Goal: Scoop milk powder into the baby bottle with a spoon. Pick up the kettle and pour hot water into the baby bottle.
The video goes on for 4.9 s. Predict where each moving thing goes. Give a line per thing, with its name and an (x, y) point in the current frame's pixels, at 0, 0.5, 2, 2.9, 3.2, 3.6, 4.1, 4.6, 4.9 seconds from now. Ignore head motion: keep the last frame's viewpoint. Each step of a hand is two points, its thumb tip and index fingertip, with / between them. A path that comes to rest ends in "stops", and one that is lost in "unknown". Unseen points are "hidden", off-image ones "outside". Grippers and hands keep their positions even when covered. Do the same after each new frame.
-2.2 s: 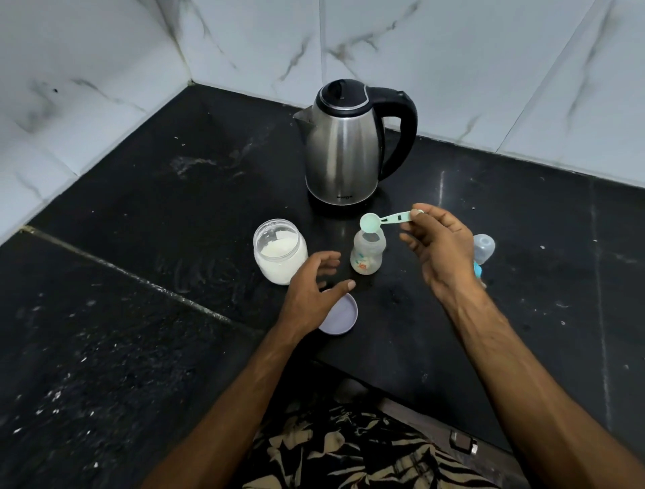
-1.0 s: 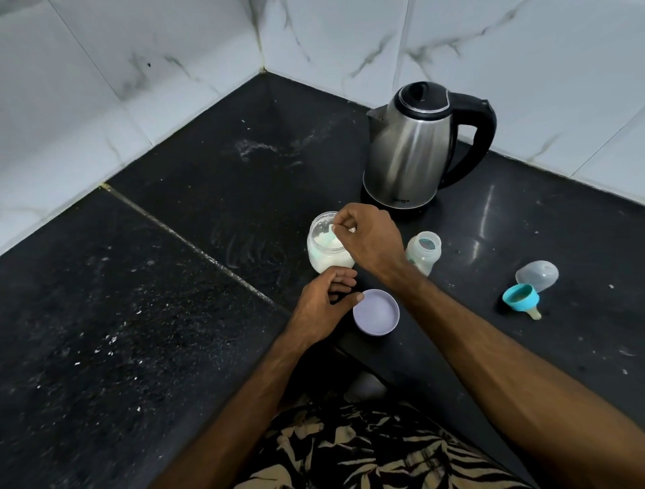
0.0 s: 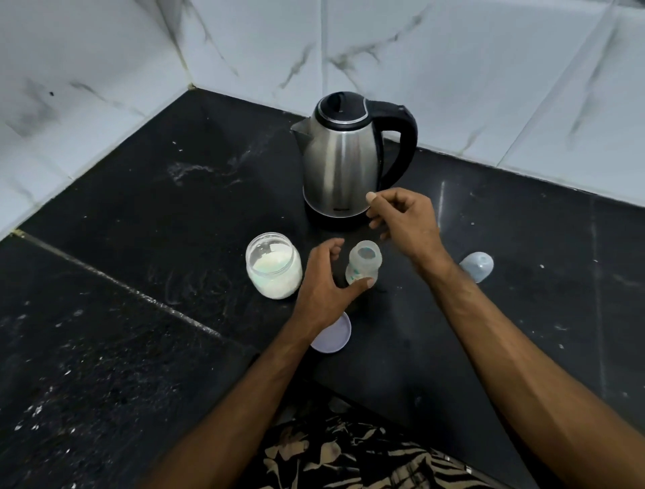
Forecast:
steel electric kettle: (345, 157) (345, 157) (349, 164) (383, 155) (411, 179) (426, 200) (429, 203) (433, 200) (437, 200)
clear baby bottle: (364, 263) (362, 251) (357, 250) (359, 254) (355, 250) stops
left hand: (371, 281)/(341, 242) (380, 264)/(369, 236) (373, 261)/(359, 234) (377, 268)/(354, 240) (373, 261)/(348, 236) (370, 256)/(347, 233) (368, 258)/(345, 234) (372, 255)/(349, 231) (372, 253)/(350, 229)
right hand: (371, 194)/(369, 207) (395, 163)/(393, 170) (381, 115)/(399, 144) (444, 88)/(455, 133) (463, 112)/(490, 146) (466, 136)/(499, 160) (455, 149)/(484, 160) (442, 151)/(492, 153) (444, 152)/(499, 147)

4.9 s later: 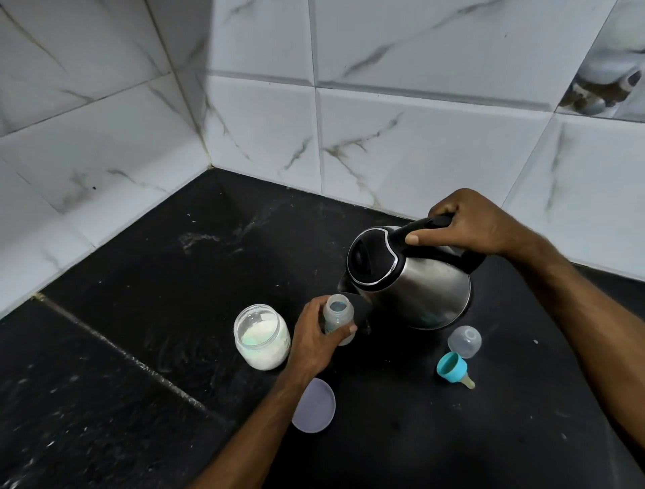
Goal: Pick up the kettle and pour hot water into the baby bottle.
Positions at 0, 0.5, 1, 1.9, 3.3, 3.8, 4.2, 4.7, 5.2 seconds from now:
right hand: (406, 241)/(458, 235) (407, 244)/(460, 234) (404, 245)/(455, 237) (399, 250)/(451, 239) (393, 251)/(444, 241) (391, 249)/(444, 240) (392, 249)/(445, 241) (394, 248)/(448, 237) (395, 246)/(451, 233)

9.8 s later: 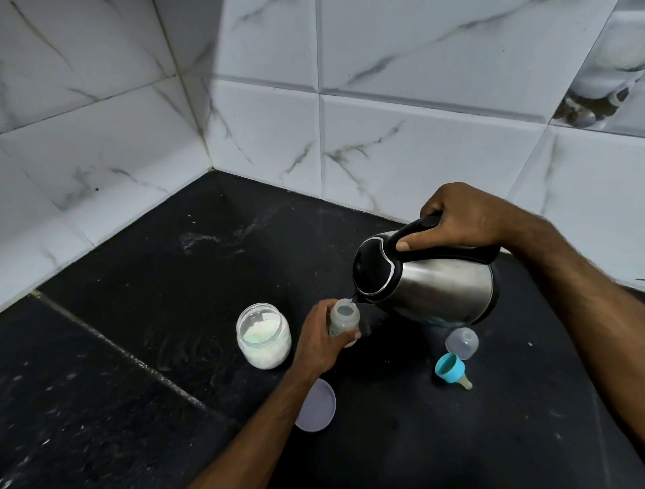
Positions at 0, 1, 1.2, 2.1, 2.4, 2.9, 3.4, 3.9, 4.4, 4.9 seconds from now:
steel electric kettle: (425, 278) (425, 279) (425, 279) (424, 280) (423, 280) (413, 270) (358, 247) (330, 253) stops
clear baby bottle: (345, 321) (345, 321) (345, 321) (345, 321) (345, 321) (345, 321) (345, 321) (344, 321) (345, 323) (373, 352)
left hand: (361, 334)/(344, 304) (360, 333)/(342, 304) (358, 334)/(342, 304) (360, 333)/(341, 303) (358, 332)/(341, 303) (358, 334)/(341, 305) (359, 333)/(345, 305) (359, 333)/(344, 306) (358, 336)/(344, 308) (387, 369)/(375, 335)
right hand: (398, 244)/(449, 237) (398, 245)/(449, 238) (397, 246)/(446, 238) (397, 247)/(451, 236) (399, 247)/(452, 237) (423, 223)/(470, 234) (388, 207)/(411, 242) (365, 216)/(380, 253) (403, 227)/(390, 240) (431, 359)/(444, 341)

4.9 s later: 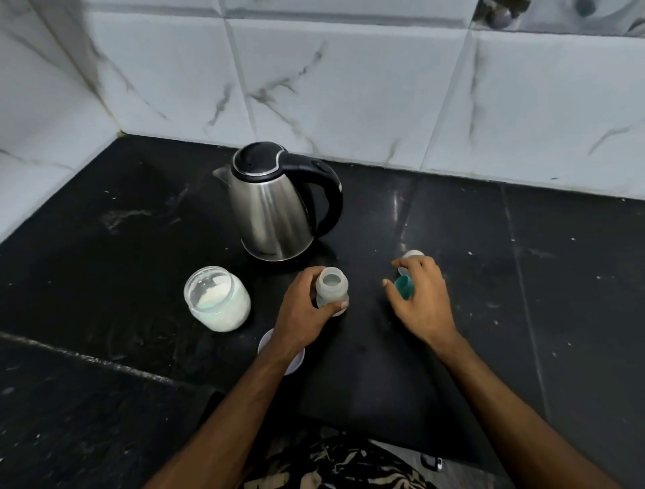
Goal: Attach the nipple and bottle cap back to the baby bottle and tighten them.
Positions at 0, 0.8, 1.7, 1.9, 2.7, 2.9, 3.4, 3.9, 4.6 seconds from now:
bottle nipple with teal ring: (404, 286) (352, 284) (330, 285) stops
right hand: (386, 284)/(395, 266) (342, 304)/(339, 265) (335, 300)/(317, 271) (329, 304)/(322, 271) (331, 302)/(341, 275) (334, 304)/(329, 261) (330, 304)/(333, 277) (327, 302)/(335, 275) (327, 304)/(328, 269)

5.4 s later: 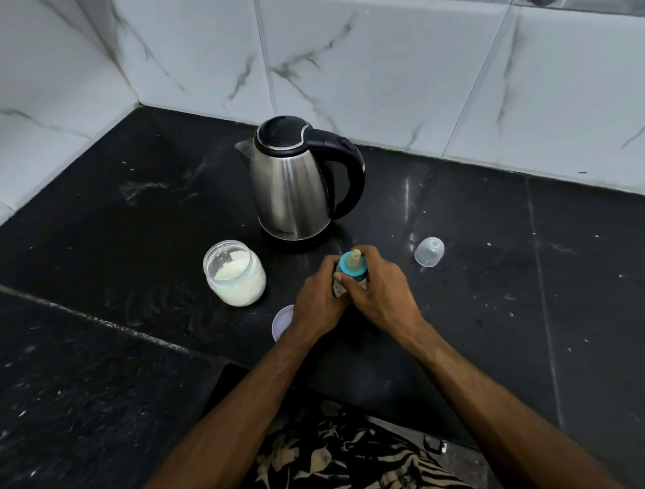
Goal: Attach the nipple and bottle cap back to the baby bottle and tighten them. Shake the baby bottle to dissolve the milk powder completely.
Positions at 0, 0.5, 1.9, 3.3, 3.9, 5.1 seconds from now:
clear baby bottle: (345, 282) (351, 282) (346, 281) (348, 280) (346, 233) (316, 268)
bottle nipple with teal ring: (353, 263) (353, 264) (351, 266) (359, 252) (377, 201) (340, 234)
clear dome bottle cap: (429, 252) (429, 252) (351, 258) (361, 240) (381, 192) (342, 226)
left hand: (357, 283)/(347, 261) (366, 293)/(351, 259) (354, 284)/(347, 264) (321, 298)/(309, 269) (299, 309)/(293, 285) (294, 307)/(294, 286)
right hand: (337, 275)/(353, 250) (397, 238)/(405, 223) (341, 276)/(352, 239) (337, 272)/(370, 216) (354, 207)/(387, 183) (321, 246)/(352, 212)

